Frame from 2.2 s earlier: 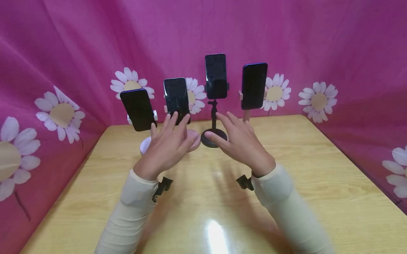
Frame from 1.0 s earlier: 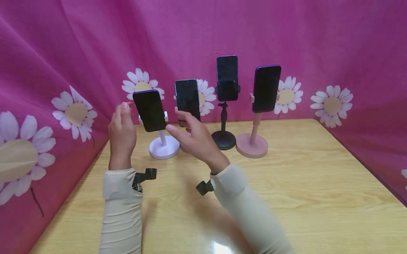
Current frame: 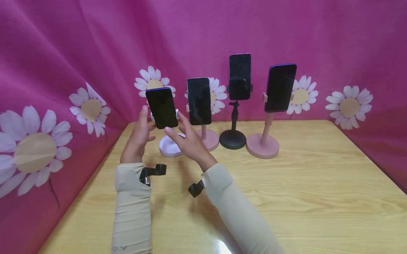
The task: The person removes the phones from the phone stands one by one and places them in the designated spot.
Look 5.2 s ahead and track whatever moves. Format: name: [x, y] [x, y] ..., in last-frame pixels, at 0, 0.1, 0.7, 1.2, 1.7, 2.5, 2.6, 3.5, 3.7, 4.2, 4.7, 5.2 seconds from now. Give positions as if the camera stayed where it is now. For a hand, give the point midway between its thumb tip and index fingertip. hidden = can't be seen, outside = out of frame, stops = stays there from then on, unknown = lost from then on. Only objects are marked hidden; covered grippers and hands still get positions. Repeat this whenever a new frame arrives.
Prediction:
blue-edged smartphone: [162, 108] [162, 108] [162, 108] [162, 108] [161, 110] [163, 117] [164, 119] [182, 127] [189, 129] [210, 133] [226, 138] [234, 143]
white phone stand: [171, 137] [171, 137] [172, 136] [171, 136] [172, 137] [174, 144] [175, 145] [187, 156] [194, 157] [211, 161] [224, 166] [231, 171]
left hand: [154, 106] [153, 107] [156, 107] [157, 106] [157, 106] [157, 112] [160, 113] [177, 128] [184, 130] [204, 132] [214, 140] [221, 143]
right hand: [176, 120] [176, 120] [179, 119] [179, 119] [181, 118] [181, 123] [181, 124] [195, 132] [202, 136] [223, 142] [238, 149] [244, 152]

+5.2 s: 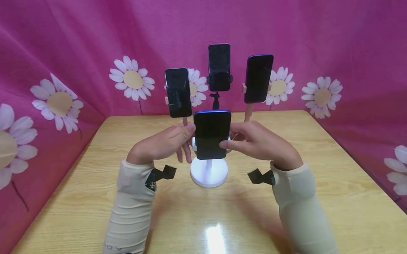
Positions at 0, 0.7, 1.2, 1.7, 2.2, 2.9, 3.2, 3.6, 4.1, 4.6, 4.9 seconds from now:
left hand: [200, 135] [202, 133] [203, 140] [201, 147] [200, 147] [202, 146] [204, 144] [201, 148] [199, 149] [195, 148] [196, 146]
right hand: [223, 144] [221, 141] [220, 141] [212, 131] [208, 119] [204, 119] [204, 121] stops

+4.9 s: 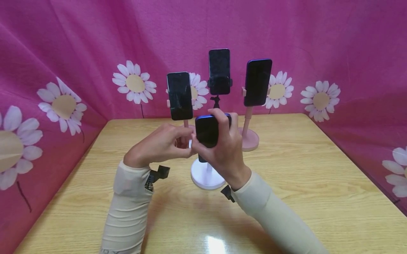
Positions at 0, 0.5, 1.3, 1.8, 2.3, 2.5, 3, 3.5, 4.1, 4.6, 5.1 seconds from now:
blue-edged smartphone: [210, 136] [211, 137] [211, 139] [210, 139] [209, 140] [207, 140] [205, 143] [223, 138] [269, 118] [290, 111] [303, 114]
white phone stand: [209, 167] [210, 167] [210, 171] [210, 171] [210, 170] [210, 171] [210, 173] [208, 161] [212, 157] stops
left hand: [198, 148] [198, 149] [199, 148] [199, 149] [205, 145] [204, 144] [203, 145] [205, 148] stops
right hand: [204, 124] [205, 125] [204, 127] [203, 129] [203, 129] [201, 130] [199, 133] [217, 124] [260, 104] [283, 95] [300, 93]

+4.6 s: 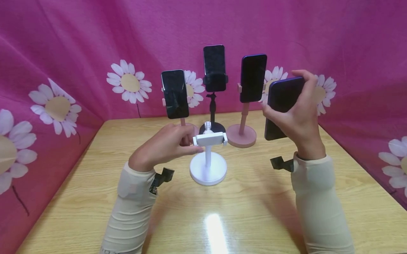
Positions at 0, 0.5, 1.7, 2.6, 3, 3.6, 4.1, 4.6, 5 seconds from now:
blue-edged smartphone: [283, 107] [298, 110] [292, 139] [289, 148] stops
right hand: [276, 91] [295, 88] [288, 129] [286, 141] [285, 142] stops

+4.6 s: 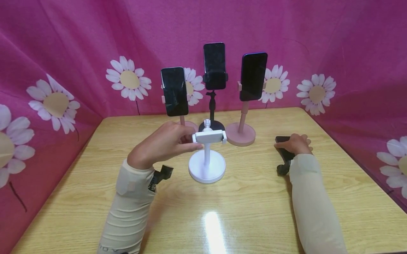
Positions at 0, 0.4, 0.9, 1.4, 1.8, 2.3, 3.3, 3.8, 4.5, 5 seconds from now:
white phone stand: [207, 152] [207, 152] [203, 154] [188, 153] [172, 148] [156, 141] [141, 129] [142, 125] [142, 126] [143, 130]
left hand: [204, 145] [203, 145] [192, 144] [167, 140] [150, 137] [133, 130] [122, 117] [123, 110] [123, 108] [120, 96]
right hand: [282, 142] [282, 142] [282, 142] [282, 141] [282, 141] [282, 141] [282, 141] [282, 141] [282, 138] [285, 109]

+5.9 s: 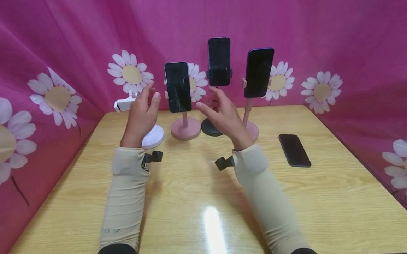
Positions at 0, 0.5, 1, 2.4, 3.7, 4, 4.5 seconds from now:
silver-edged smartphone: [178, 87] [178, 87] [178, 87] [180, 89] [196, 108] [200, 112] [204, 116]
short pink phone stand: [185, 119] [185, 119] [186, 119] [185, 120] [196, 143] [200, 147] [204, 152]
left hand: [162, 90] [168, 90] [172, 92] [175, 92] [194, 111] [198, 113] [201, 118]
right hand: [206, 98] [196, 98] [193, 102] [195, 101] [207, 114] [210, 119] [212, 124]

